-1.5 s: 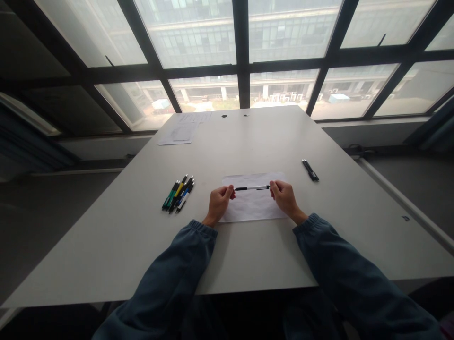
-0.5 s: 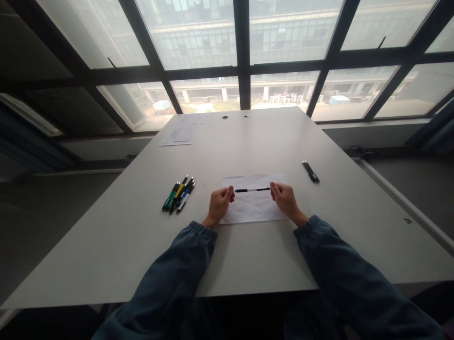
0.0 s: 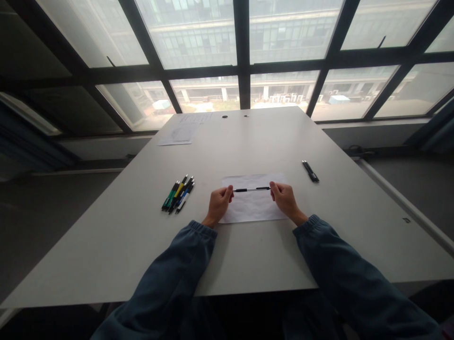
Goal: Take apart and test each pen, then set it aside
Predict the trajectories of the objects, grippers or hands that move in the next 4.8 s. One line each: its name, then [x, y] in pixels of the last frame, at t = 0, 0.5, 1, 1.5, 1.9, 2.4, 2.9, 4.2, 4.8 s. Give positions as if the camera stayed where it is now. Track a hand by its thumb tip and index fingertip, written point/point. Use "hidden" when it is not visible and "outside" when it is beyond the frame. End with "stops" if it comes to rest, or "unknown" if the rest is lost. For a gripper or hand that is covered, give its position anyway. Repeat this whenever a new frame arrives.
left hand: [232, 186]/[232, 200] [232, 186]/[231, 202] [232, 186]/[231, 202] [232, 186]/[231, 202] [232, 186]/[231, 202] [233, 187]/[234, 197] [237, 189]/[236, 193] [237, 192]/[237, 191] [237, 191]/[237, 188]
right hand: [271, 182]/[274, 198] [271, 182]/[274, 198] [271, 182]/[274, 198] [270, 182]/[274, 198] [270, 182]/[274, 198] [270, 182]/[273, 197] [271, 182]/[273, 193] [267, 184]/[268, 192] [269, 183]/[268, 190]

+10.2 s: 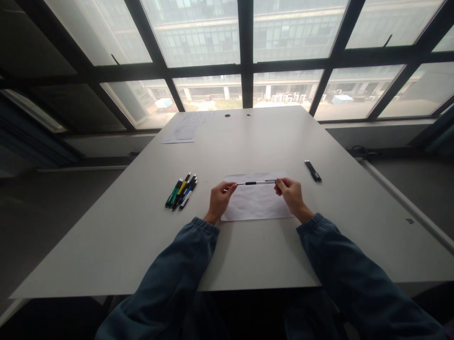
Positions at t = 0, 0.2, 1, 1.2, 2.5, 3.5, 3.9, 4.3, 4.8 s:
white pen barrel with black grip: [262, 182] [264, 181] [270, 176] [275, 173] [267, 186] stops
thin ink refill: [240, 184] [241, 182] [236, 179] [236, 179] [245, 185] [253, 190] [256, 193] [258, 191] [263, 192]
left hand: [237, 186]/[237, 185] [236, 185]/[235, 182] [227, 182]/[226, 181] [227, 182]/[226, 181] [237, 186]/[235, 185] [248, 191]/[246, 189] [253, 197]/[252, 194] [245, 191]/[245, 190] [237, 197]/[241, 194]
right hand: [277, 179]/[276, 186] [277, 178]/[277, 185] [284, 174]/[284, 180] [289, 173]/[288, 178] [275, 181]/[272, 178] [263, 190]/[258, 190] [258, 194]/[255, 195] [262, 190]/[260, 193] [266, 191]/[264, 192]

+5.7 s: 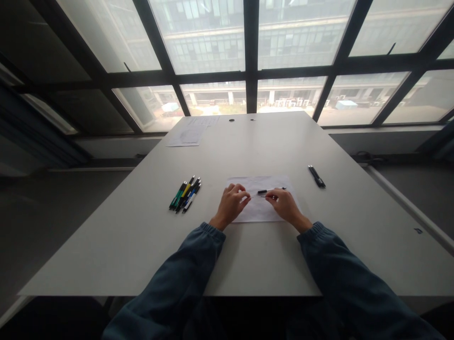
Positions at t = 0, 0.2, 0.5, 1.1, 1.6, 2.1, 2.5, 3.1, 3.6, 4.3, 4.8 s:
thin ink refill: [267, 196] [268, 198] [267, 199] [269, 200] [269, 200] [269, 200] [267, 199] [260, 196] stops
left hand: [251, 199]/[251, 199] [249, 200]/[249, 200] [249, 201]/[249, 199] [228, 187]/[231, 183] [225, 190]/[227, 187] [248, 206]/[249, 201] [247, 203]/[248, 202] [247, 197]/[248, 197] [247, 198]/[248, 198] [251, 202]/[252, 202] [241, 190]/[243, 185]
right hand: [266, 198]/[265, 199] [269, 197]/[267, 198] [267, 199]/[266, 200] [284, 188]/[282, 187] [300, 185]/[297, 183] [273, 195]/[271, 195] [272, 199]/[270, 200] [267, 196]/[266, 200] [267, 196]/[266, 200] [261, 202]/[258, 202] [263, 200]/[262, 202]

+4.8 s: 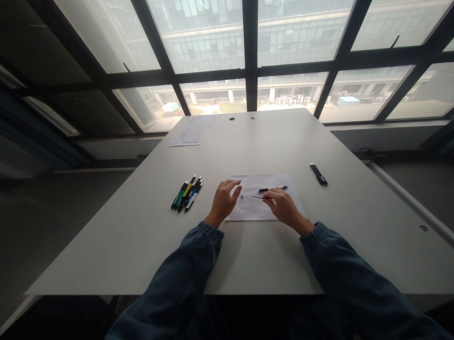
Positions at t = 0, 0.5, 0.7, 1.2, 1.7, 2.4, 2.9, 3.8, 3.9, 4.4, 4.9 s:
white pen barrel with black grip: [273, 189] [273, 189] [273, 189] [273, 189] [273, 189] [273, 189] [275, 189] [276, 187] [274, 188] [267, 193] [265, 195]
thin ink refill: [262, 197] [264, 196] [262, 197] [261, 197] [259, 199] [253, 191] [250, 187] [252, 189] [252, 190] [250, 194] hidden
left hand: [242, 189]/[244, 184] [242, 195]/[244, 194] [247, 193]/[247, 192] [252, 197]/[252, 194] [255, 200]/[256, 196] [247, 193]/[247, 194] [242, 190]/[243, 190] [244, 192]/[244, 191] [244, 192]/[245, 192] [249, 195]/[250, 195] [249, 193]/[250, 187]
right hand: [264, 199]/[263, 201] [266, 198]/[265, 200] [265, 198]/[265, 201] [265, 198]/[263, 201] [264, 199]/[262, 202] [280, 185]/[276, 183] [275, 189]/[275, 190] [278, 188]/[276, 188] [276, 189]/[274, 189] [269, 193]/[267, 194] [267, 195]/[266, 197]

